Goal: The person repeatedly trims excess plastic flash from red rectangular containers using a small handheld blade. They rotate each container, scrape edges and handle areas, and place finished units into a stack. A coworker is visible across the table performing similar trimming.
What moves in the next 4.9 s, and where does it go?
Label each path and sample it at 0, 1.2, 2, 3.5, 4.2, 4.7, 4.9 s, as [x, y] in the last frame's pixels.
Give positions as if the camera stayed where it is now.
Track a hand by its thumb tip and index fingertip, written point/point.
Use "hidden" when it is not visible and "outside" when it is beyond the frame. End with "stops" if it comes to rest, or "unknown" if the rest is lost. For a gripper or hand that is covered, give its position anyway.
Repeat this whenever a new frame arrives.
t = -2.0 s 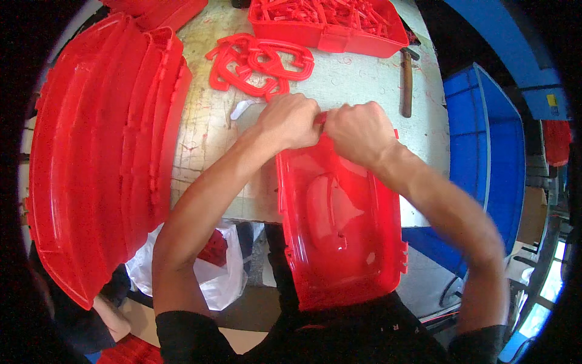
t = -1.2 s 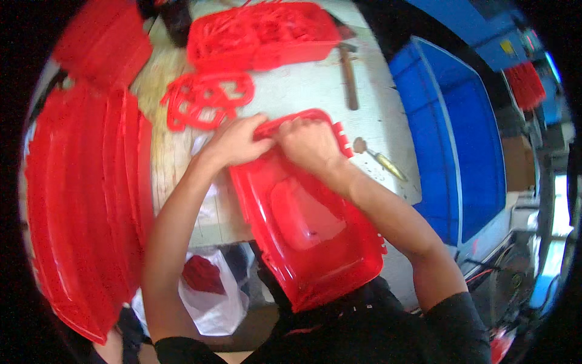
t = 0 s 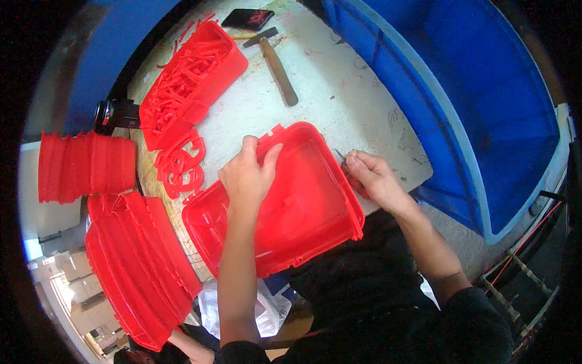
red plastic toolbox lid: [277, 200] [280, 203] [277, 207] [254, 215] [259, 214] stops
small trimming knife with yellowish handle: [346, 162] [379, 234] [363, 151] [377, 204] [330, 178] [349, 222] [352, 292]
left hand: [278, 146]/[256, 146] [278, 143]/[256, 148] [285, 136]/[267, 136] [223, 278]/[242, 285] [264, 158]/[245, 163] [265, 154]/[243, 159] [264, 156]/[243, 158]
right hand: [349, 158]/[347, 178] [384, 233]/[389, 240] [368, 153]/[377, 158] [379, 212]/[375, 208] [332, 177]/[331, 190] [350, 224]/[352, 236] [356, 295]/[355, 291]

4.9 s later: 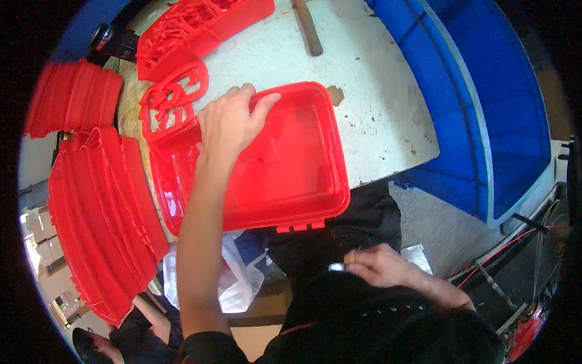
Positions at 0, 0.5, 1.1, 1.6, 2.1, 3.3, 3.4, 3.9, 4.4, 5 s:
red plastic toolbox lid: [253, 162] [256, 183] [256, 184] [263, 182] [267, 177] [274, 173] [265, 180] [208, 175] [214, 158] [214, 158]
small trimming knife with yellowish handle: [342, 267] [358, 114] [365, 127] [390, 179] [329, 68] [409, 155] [408, 135] [396, 132] [363, 116] [323, 101]
left hand: [275, 98]/[247, 99] [277, 111]/[247, 116] [276, 110]/[251, 111] [272, 108]/[245, 109] [267, 114]/[239, 115] [271, 120]/[261, 111] [253, 133]/[241, 128] [301, 206]/[303, 159] [162, 135]/[161, 121] [283, 157]/[277, 137]
right hand: [348, 270]/[347, 265] [368, 116]/[375, 117] [378, 129]/[386, 130] [403, 185]/[409, 187] [317, 75]/[329, 75] [398, 160]/[397, 145] [405, 145]/[403, 124] [409, 113]/[391, 99] [372, 126]/[372, 102] [283, 157]/[275, 103]

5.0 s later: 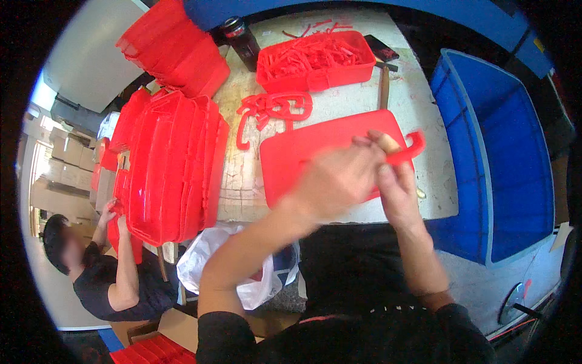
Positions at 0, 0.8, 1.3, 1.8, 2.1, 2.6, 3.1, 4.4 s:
red plastic toolbox lid: [327, 155] [357, 205] [353, 214] [347, 213] [347, 212] [343, 211] [346, 210] [368, 216]
small trimming knife with yellowish handle: [419, 192] [419, 192] [419, 192] [419, 192] [419, 192] [419, 192] [419, 192] [467, 184]
red plastic C-shaped handle: [400, 156] [416, 151] [370, 203] [381, 199] [379, 201] [368, 199] [358, 206] [354, 204]
left hand: [370, 172]/[373, 158] [294, 149]/[283, 142] [349, 133]/[337, 143] [349, 135]/[335, 139] [355, 141]/[342, 142] [352, 141]/[341, 146] [338, 137]/[325, 141] [357, 172]/[348, 176]
right hand: [376, 168]/[376, 140] [410, 144]/[400, 142] [359, 197]/[361, 195] [375, 185]/[372, 189] [371, 184]/[372, 181] [357, 185]/[358, 179] [358, 175]/[354, 155] [448, 185]/[438, 176]

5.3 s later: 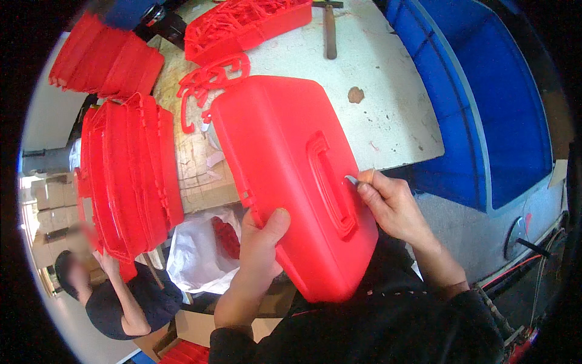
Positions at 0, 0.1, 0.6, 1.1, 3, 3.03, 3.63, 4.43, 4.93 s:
red plastic toolbox lid: [296, 187] [296, 185] [301, 182] [306, 182] [302, 183] [301, 183] [232, 159] [93, 193] hidden
small trimming knife with yellowish handle: [356, 183] [359, 180] [355, 181] [357, 179] [364, 193] [367, 200] [404, 162] [381, 133] [385, 123]
red plastic C-shaped handle: [323, 187] [325, 186] [338, 186] [339, 187] [320, 189] [319, 189] [274, 205] [130, 180] [32, 153]
left hand: [278, 209]/[280, 185] [280, 212]/[283, 185] [298, 218]/[298, 186] [300, 219]/[298, 188] [276, 216]/[278, 185] [270, 215]/[273, 185] [169, 251]/[160, 206] [114, 170]/[105, 180] unknown
right hand: [361, 187]/[359, 185] [363, 181]/[362, 179] [360, 183]/[363, 185] [364, 180]/[368, 184] [344, 212]/[357, 179] [348, 215]/[362, 183] [394, 167]/[396, 149] [375, 140]/[375, 127] [382, 118]/[382, 101]

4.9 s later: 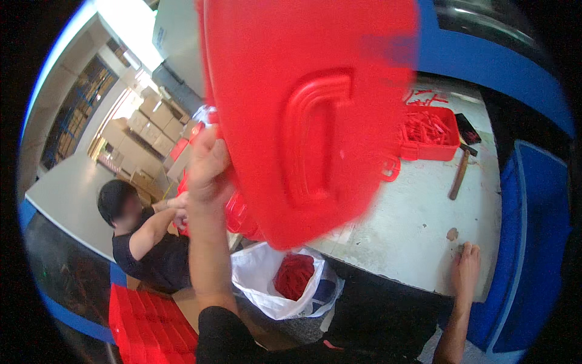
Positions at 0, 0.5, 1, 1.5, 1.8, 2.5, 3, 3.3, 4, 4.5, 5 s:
red plastic toolbox lid: [307, 109] [421, 198] [416, 211] [422, 200] [389, 162] [244, 166] [244, 165] [245, 170] stops
red plastic C-shaped handle: [298, 136] [406, 216] [406, 217] [432, 226] hidden hidden hidden hidden hidden hidden hidden
left hand: [229, 151]/[249, 133] [362, 172]/[381, 167] [366, 174]/[385, 172] [394, 196]/[401, 171] [383, 171]/[377, 144] [265, 155]/[253, 148] [264, 160]/[254, 149] [318, 189]/[320, 179] [390, 229]/[413, 210] [416, 248]/[410, 239] [422, 271]/[415, 266]
right hand: [460, 258]/[466, 245] [452, 255]/[446, 243] [448, 262]/[443, 251] [437, 260]/[430, 249] [435, 261]/[430, 252] [433, 269]/[428, 265] [422, 273]/[417, 270] [420, 272]/[416, 269] [422, 289]/[418, 286] [421, 288]/[419, 287] [429, 281]/[434, 270]

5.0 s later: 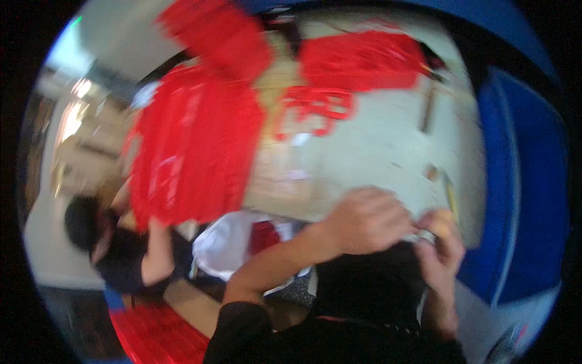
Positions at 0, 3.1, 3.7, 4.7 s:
left hand: [405, 231]/[395, 225] [390, 268]/[387, 272] [392, 265]/[396, 265] [381, 277]/[382, 275]

